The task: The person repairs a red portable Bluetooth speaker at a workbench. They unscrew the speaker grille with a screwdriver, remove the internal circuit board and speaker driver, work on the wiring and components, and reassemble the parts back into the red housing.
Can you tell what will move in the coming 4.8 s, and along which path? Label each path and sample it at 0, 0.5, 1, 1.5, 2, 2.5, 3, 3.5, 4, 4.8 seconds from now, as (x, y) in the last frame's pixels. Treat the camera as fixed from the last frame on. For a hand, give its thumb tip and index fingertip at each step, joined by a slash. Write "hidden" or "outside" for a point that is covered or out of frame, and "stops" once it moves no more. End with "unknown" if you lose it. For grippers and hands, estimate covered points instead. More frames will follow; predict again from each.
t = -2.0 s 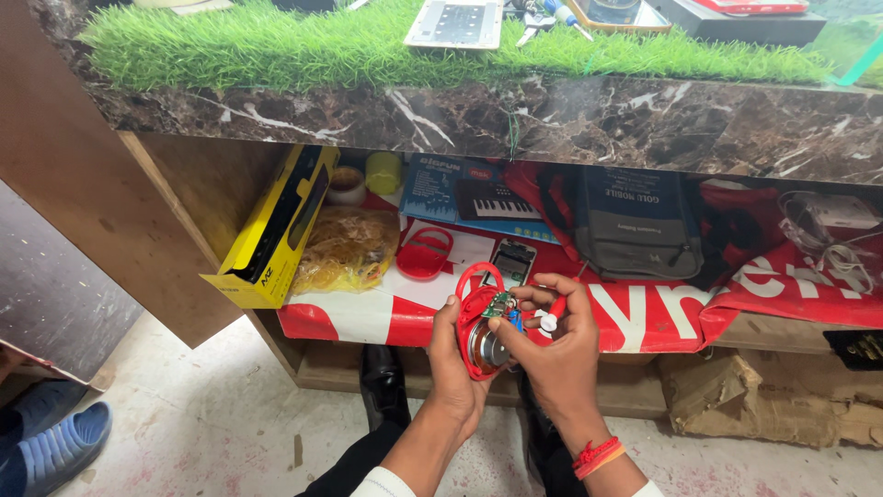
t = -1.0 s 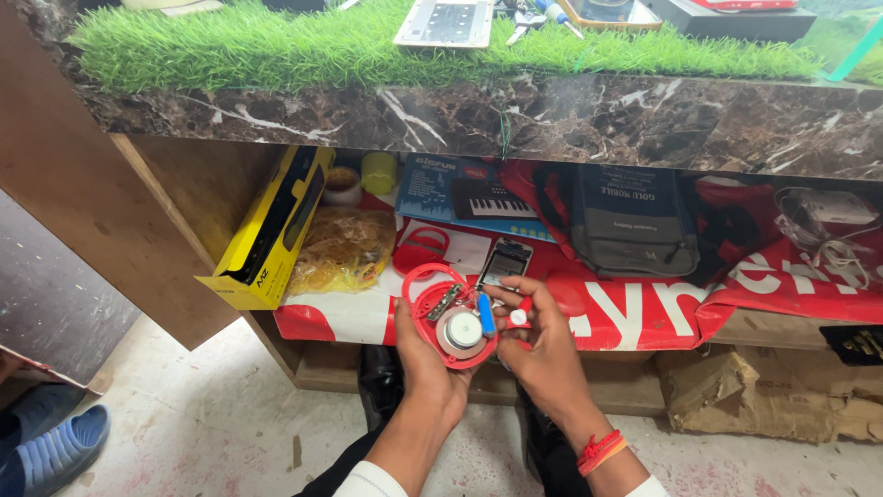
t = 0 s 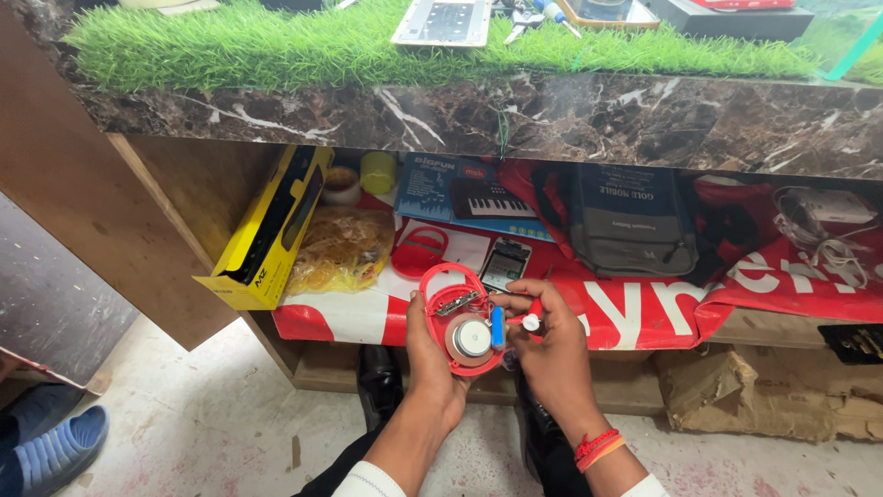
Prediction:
red speaker housing with driver: (462, 322) (465, 325) (461, 324) (464, 321) (470, 323) (477, 325) (472, 324) (477, 325) (487, 330) (480, 327)
red and white screwdriver: (534, 313) (536, 312) (531, 304) (540, 302) (549, 302) (554, 304) (544, 303) (549, 282) (559, 295) (553, 290)
blue battery cell: (498, 327) (499, 332) (490, 330) (494, 327) (501, 324) (503, 318) (494, 314) (501, 301) (508, 289) (481, 314)
green circuit board: (457, 302) (462, 304) (457, 300) (461, 297) (467, 300) (472, 300) (467, 298) (469, 300) (484, 303) (475, 299)
left hand: (409, 297)/(477, 294) (417, 293)/(490, 300) (416, 292)/(488, 300) (419, 290)/(490, 296) (424, 289)/(495, 299) (431, 290)/(502, 302) (464, 305)/(499, 310) (471, 314)/(497, 312) (486, 322)/(508, 319) (459, 306)/(500, 311)
right hand: (509, 328)/(508, 289) (508, 328)/(509, 288) (503, 326)/(500, 292) (508, 318)/(512, 283) (515, 314)/(522, 279) (521, 310)/(532, 278) (507, 320)/(518, 283) (504, 315)/(505, 298) (517, 306)/(522, 288) (502, 310)/(511, 300)

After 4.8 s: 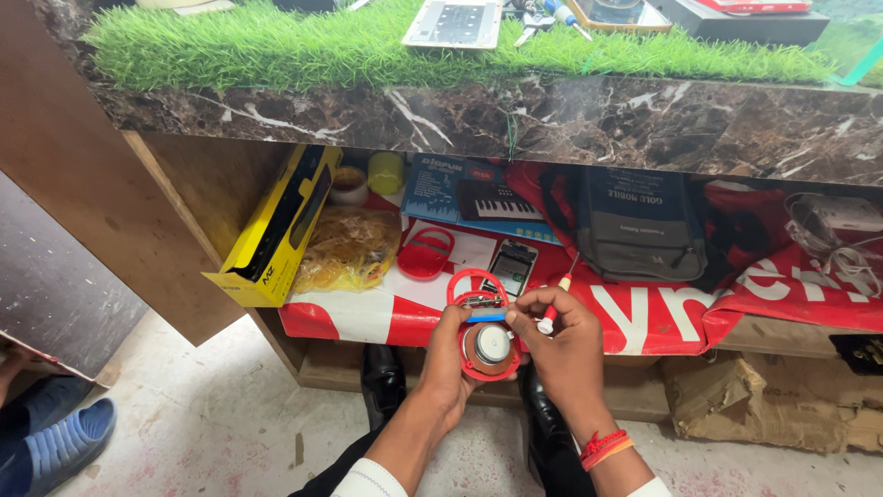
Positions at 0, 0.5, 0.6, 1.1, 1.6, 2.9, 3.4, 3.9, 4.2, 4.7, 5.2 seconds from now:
red and white screwdriver: (560, 293) (559, 305) (554, 305) (550, 319) (562, 306) (563, 294) (561, 296) (558, 299) (558, 297) (560, 294) (559, 304)
blue battery cell: (487, 316) (497, 323) (497, 325) (509, 333) (512, 331) (489, 315) (491, 324) (485, 323) (483, 322) (487, 326) (497, 330)
green circuit board: (481, 301) (486, 305) (487, 306) (495, 315) (505, 312) (500, 306) (495, 309) (489, 306) (489, 302) (492, 304) (497, 306)
left hand: (465, 307)/(507, 313) (471, 309)/(511, 316) (470, 309)/(512, 319) (501, 323)/(519, 328) (503, 323)/(522, 332) (490, 316)/(508, 318) (471, 298)/(506, 321) (458, 301)/(498, 317) (455, 308)/(497, 318) (464, 308)/(503, 319) (473, 307)/(508, 326)
right hand: (508, 312)/(518, 303) (525, 311)/(531, 290) (525, 313)/(527, 290) (519, 321)/(516, 300) (527, 313)/(532, 291) (511, 317)/(520, 294) (509, 318)/(518, 296) (503, 321)/(515, 295) (504, 321)/(516, 294) (510, 316)/(519, 296) (512, 315)/(523, 297)

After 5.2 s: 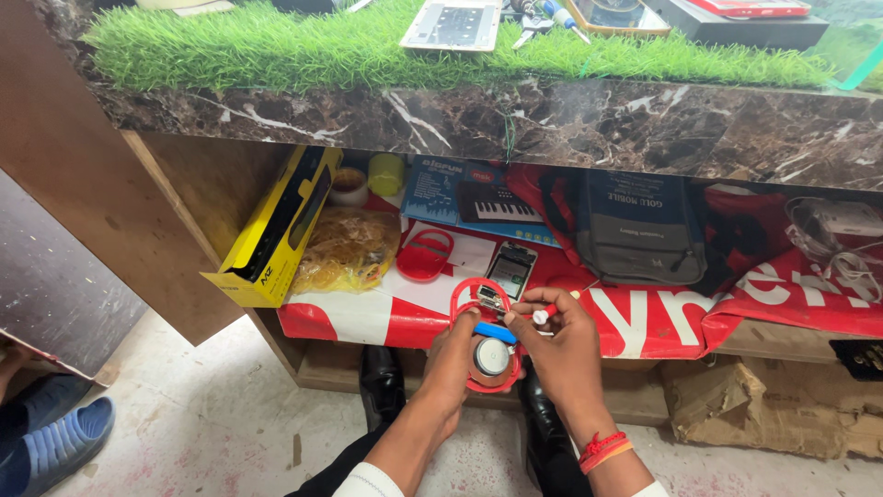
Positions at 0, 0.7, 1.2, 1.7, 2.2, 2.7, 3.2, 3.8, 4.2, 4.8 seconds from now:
red speaker housing with driver: (487, 338) (486, 334) (480, 330) (475, 328) (472, 326) (467, 324) (462, 321) (468, 325) (471, 325) (463, 323)
red and white screwdriver: (557, 306) (583, 300) (565, 298) (558, 299) (553, 307) (558, 314) (544, 300) (549, 299) stops
blue battery cell: (495, 333) (503, 328) (495, 326) (486, 318) (492, 317) (493, 320) (487, 313) (495, 323) stops
green circuit board: (495, 308) (516, 294) (499, 298) (495, 304) (513, 314) (530, 314) (512, 313) hidden hidden hidden
left hand: (471, 309)/(506, 328) (493, 313)/(509, 321) (486, 309)/(498, 318) (458, 302)/(490, 318) (458, 301)/(489, 318) (458, 303)/(482, 311) (431, 293)/(477, 301) (434, 293)/(479, 310) (448, 301)/(479, 309) (457, 315)/(482, 323)
right hand: (510, 317)/(522, 299) (534, 307)/(545, 290) (515, 319)/(528, 292) (502, 329)/(521, 291) (506, 332)/(521, 296) (517, 320)/(521, 308) (491, 337)/(500, 305) (511, 333)/(509, 307) (516, 324)/(518, 303) (504, 328)/(511, 310)

